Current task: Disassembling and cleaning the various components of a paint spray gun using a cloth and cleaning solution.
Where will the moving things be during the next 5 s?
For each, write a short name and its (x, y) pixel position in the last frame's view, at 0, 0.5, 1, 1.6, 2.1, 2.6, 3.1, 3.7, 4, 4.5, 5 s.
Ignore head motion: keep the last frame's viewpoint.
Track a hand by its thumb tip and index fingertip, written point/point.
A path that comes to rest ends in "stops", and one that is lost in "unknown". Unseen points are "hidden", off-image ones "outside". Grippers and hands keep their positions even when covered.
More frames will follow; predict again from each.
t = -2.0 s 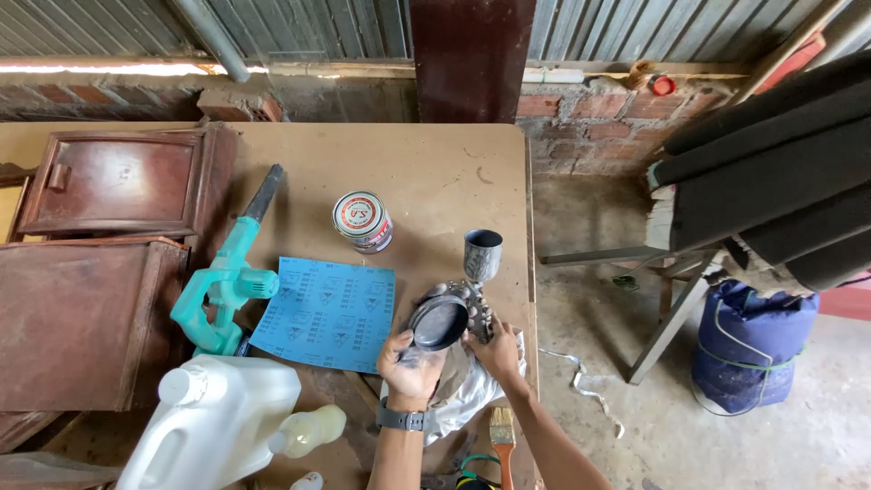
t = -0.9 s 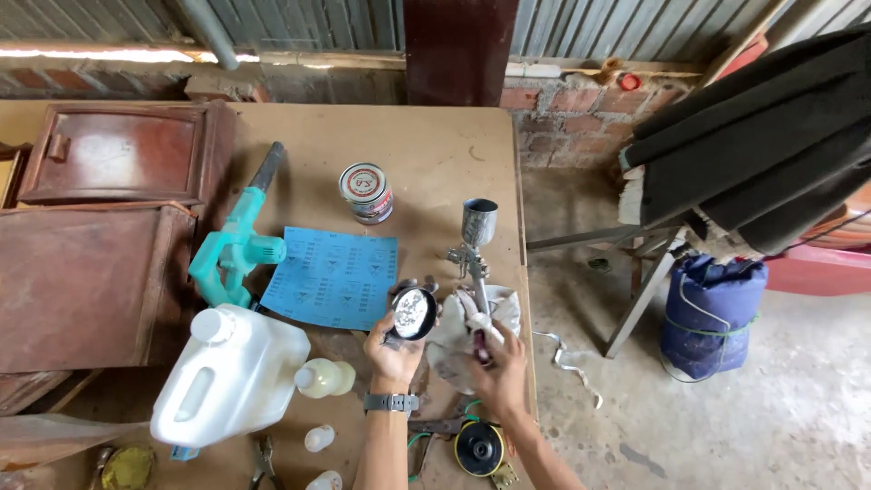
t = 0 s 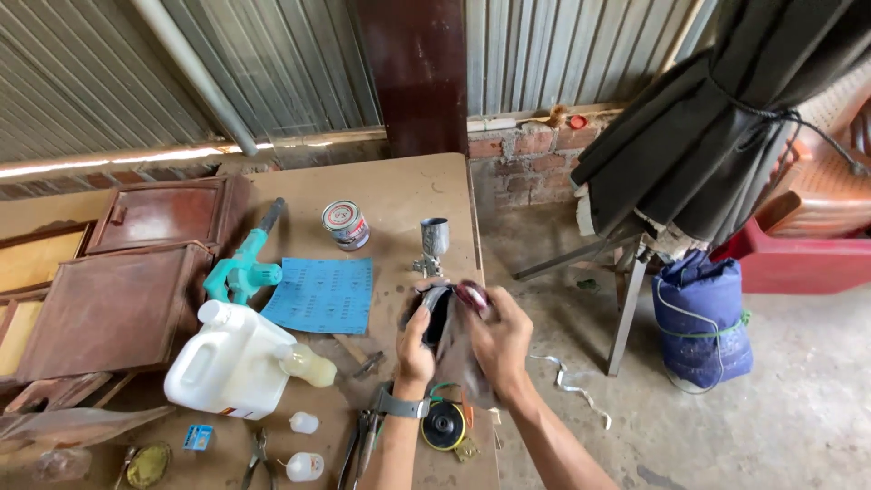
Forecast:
round black cup lid: (435, 314) (489, 294) (460, 283) (462, 298) (443, 296) (456, 298) (484, 301) (491, 306) (509, 282) (551, 257) (557, 218)
white rag with maroon trim: (460, 347) (507, 314) (473, 387) (456, 401) (530, 292) (541, 344) (498, 334) (535, 308) (534, 300) (578, 309) (568, 286)
left hand: (425, 304)/(439, 283) (488, 293)/(504, 279) (459, 281)/(480, 279) (456, 303)/(484, 295) (438, 277)/(464, 271) (450, 288)/(470, 273) (480, 299)/(503, 296) (497, 295)/(509, 309) (526, 275)/(530, 284) (563, 247)/(569, 245) (563, 209)/(571, 209)
right hand: (465, 308)/(474, 300) (497, 333)/(493, 299) (479, 333)/(462, 305) (462, 352)/(461, 347) (532, 317)/(527, 293) (563, 334)/(584, 323) (472, 362)/(477, 331) (524, 348)/(501, 332) (535, 316)/(516, 317) (557, 298)/(554, 296) (560, 264)/(554, 264)

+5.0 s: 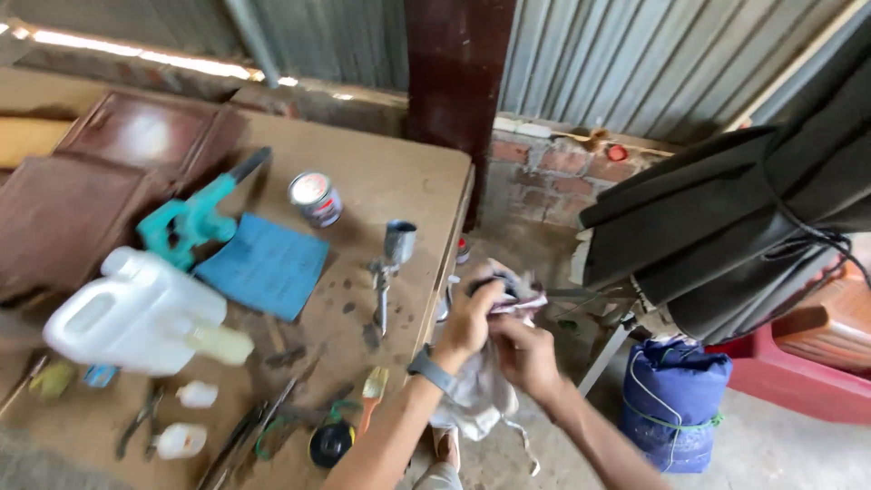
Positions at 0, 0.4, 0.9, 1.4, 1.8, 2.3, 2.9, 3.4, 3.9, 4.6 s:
round black cup lid: (495, 289) (436, 202) (426, 175) (414, 144) (452, 130) (409, 130) (505, 120) (443, 146) (435, 128) (447, 151)
white rag with maroon trim: (490, 361) (483, 175) (405, 147) (418, 141) (408, 130) (437, 159) (433, 159) (433, 150) (435, 135) (413, 134)
left hand: (504, 281)/(517, 282) (436, 180)/(434, 177) (412, 146)/(421, 150) (408, 153)/(415, 138) (335, 169)/(369, 138) (413, 145)/(430, 158) (443, 232)/(444, 218) (438, 171)/(431, 157) (425, 141)/(424, 138) (403, 139)/(397, 136)
right hand: (493, 332)/(483, 332) (519, 168)/(507, 155) (419, 165)/(410, 129) (427, 143)/(426, 127) (455, 116)/(443, 103) (414, 148)/(421, 95) (481, 118)/(486, 107) (433, 148)/(437, 131) (422, 125)/(429, 117) (462, 147)/(451, 155)

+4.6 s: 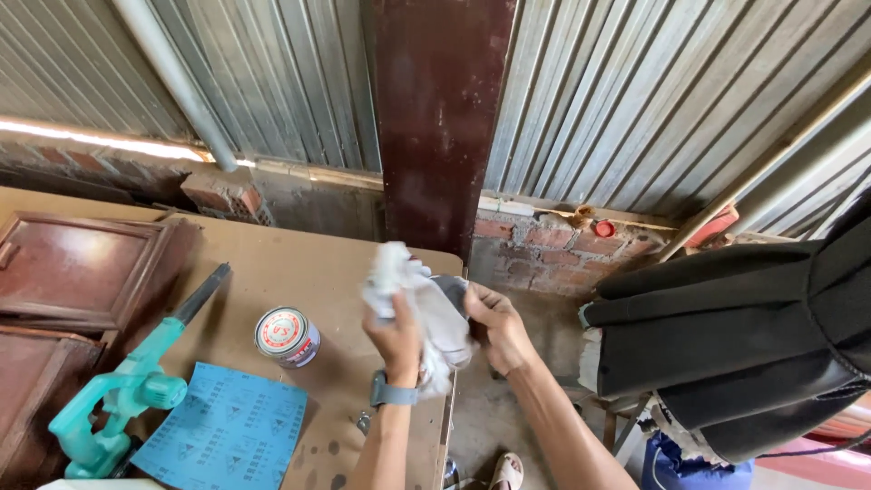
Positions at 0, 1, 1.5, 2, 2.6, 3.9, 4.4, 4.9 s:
round black cup lid: (452, 295) (468, 305) (443, 337) (423, 356) (425, 384) (426, 370) (417, 375) (417, 375)
white rag with maroon trim: (422, 316) (342, 346) (272, 405) (302, 431) stops
metal paint spray gun with cup: (367, 422) (367, 422) (367, 422) (367, 422) (398, 446) (404, 420) (404, 431) (411, 432)
left hand: (400, 290)/(390, 283) (299, 311)/(291, 321) (241, 386)/(244, 384) (421, 414)/(377, 368) (423, 448)/(385, 410) (427, 404)/(389, 370) (382, 418)/(359, 411) (413, 419)/(414, 395)
right hand: (470, 293)/(457, 299) (494, 309)/(480, 298) (461, 334)/(457, 332) (441, 352)/(439, 352) (445, 383)/(434, 386) (438, 376)/(423, 383) (445, 375)/(440, 369) outside

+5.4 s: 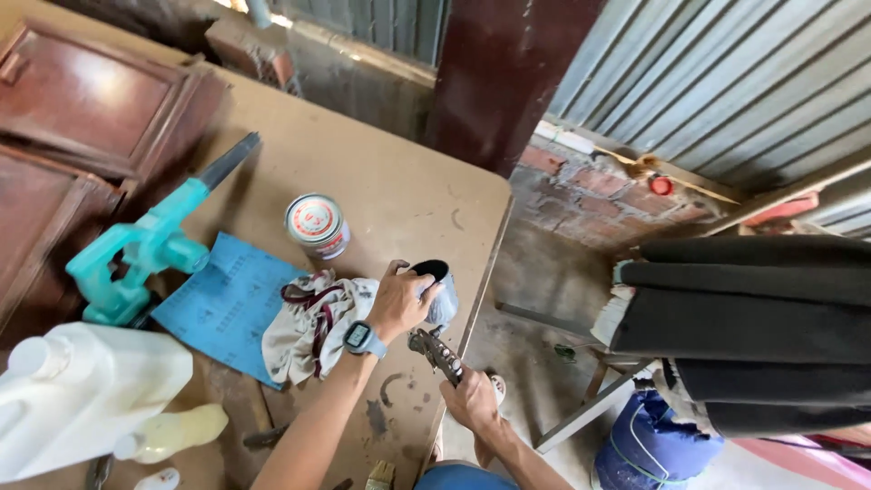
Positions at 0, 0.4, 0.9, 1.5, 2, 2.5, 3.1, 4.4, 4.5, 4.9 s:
white rag with maroon trim: (316, 327) (316, 327) (316, 324) (457, 336) (464, 298) (501, 298) (327, 285) (462, 349) (470, 324) (453, 225)
metal paint spray gun with cup: (434, 327) (456, 320) (489, 340) (514, 310) (518, 355) (524, 384) (494, 342) (413, 268) stops
left hand: (440, 283)/(427, 295) (475, 289)/(442, 300) (348, 348)/(349, 319) (472, 350)/(461, 325) (442, 331)/(450, 266) (467, 361)/(477, 360) (258, 269)/(258, 253) (535, 398)/(529, 359) (491, 379)/(492, 372) (420, 353)/(412, 333)
right hand: (450, 386)/(453, 384) (471, 384)/(464, 339) (475, 402)/(489, 412) (492, 379)/(506, 388) (515, 393)/(506, 360) (505, 391)/(495, 362) (486, 391)/(476, 366) (438, 242)/(428, 240) (456, 232)/(446, 228) (498, 189)/(494, 181)

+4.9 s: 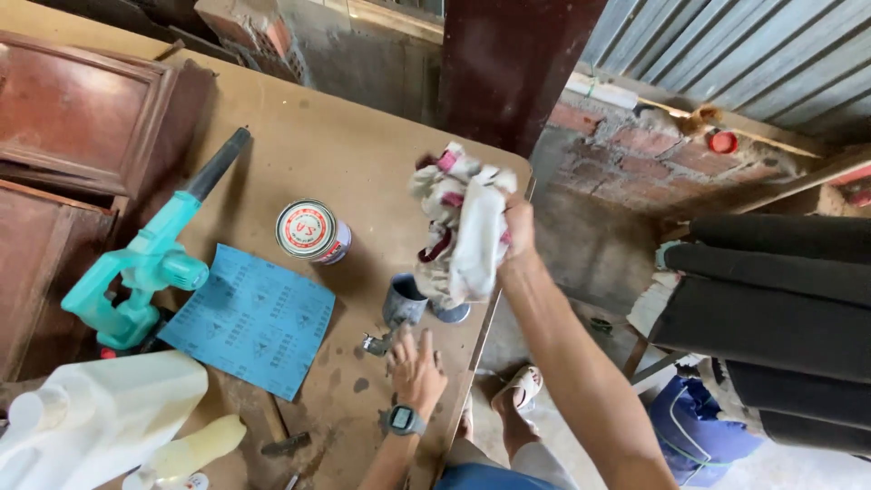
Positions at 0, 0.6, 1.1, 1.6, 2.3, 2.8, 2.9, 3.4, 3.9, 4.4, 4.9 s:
round black cup lid: (450, 308) (450, 308) (455, 318) (465, 354) (461, 456) outside outside outside (515, 473) (515, 380) (493, 372)
metal paint spray gun with cup: (396, 327) (372, 334) (374, 336) (368, 425) outside outside outside outside (441, 475) (425, 426) (413, 375)
left hand: (436, 355)/(427, 333) (411, 334)/(349, 294) (420, 316)/(352, 286) (448, 378)/(397, 356) (465, 389)/(434, 344) (526, 397)/(490, 349) (526, 397)/(502, 344) (523, 396)/(500, 343) (520, 392)/(490, 324) (450, 373)/(449, 322) (430, 360)/(439, 301)
right hand: (515, 179)/(509, 170) (459, 319)/(465, 288) (444, 333)/(471, 289) (483, 348)/(469, 328) (459, 427)/(463, 355) (504, 456)/(511, 358) (509, 434)/(530, 351) (516, 436)/(510, 347) (507, 386)/(495, 330) (476, 369)/(491, 340) (499, 322)/(475, 333)

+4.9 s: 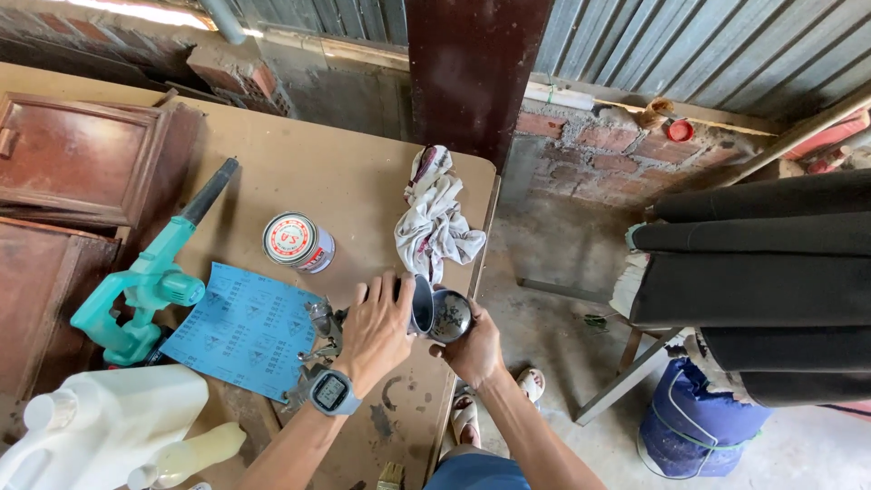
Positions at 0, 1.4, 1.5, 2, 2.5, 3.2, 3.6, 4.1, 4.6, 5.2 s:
round black cup lid: (448, 316) (440, 318) (441, 317) (438, 309) (436, 283) (434, 275) (418, 262) (402, 254) (413, 262) (414, 243)
metal paint spray gun with cup: (377, 324) (351, 333) (344, 338) (329, 348) (336, 339) (347, 330) stops
left hand: (408, 333)/(408, 275) (382, 322)/(338, 289) (377, 326)/(323, 297) (337, 326)/(278, 322) (351, 313)/(297, 309) (366, 299)/(326, 304) (402, 266)/(397, 267) (379, 257)/(405, 255) (404, 279)/(417, 268) (400, 250)/(414, 246)
right hand: (465, 291)/(445, 303) (475, 292)/(418, 310) (476, 291)/(420, 310) (469, 276)/(424, 298) (460, 245)/(425, 276) (440, 235)/(433, 272) (415, 243)/(412, 250) (416, 255)/(403, 239) (455, 265)/(418, 257) (461, 277)/(447, 267)

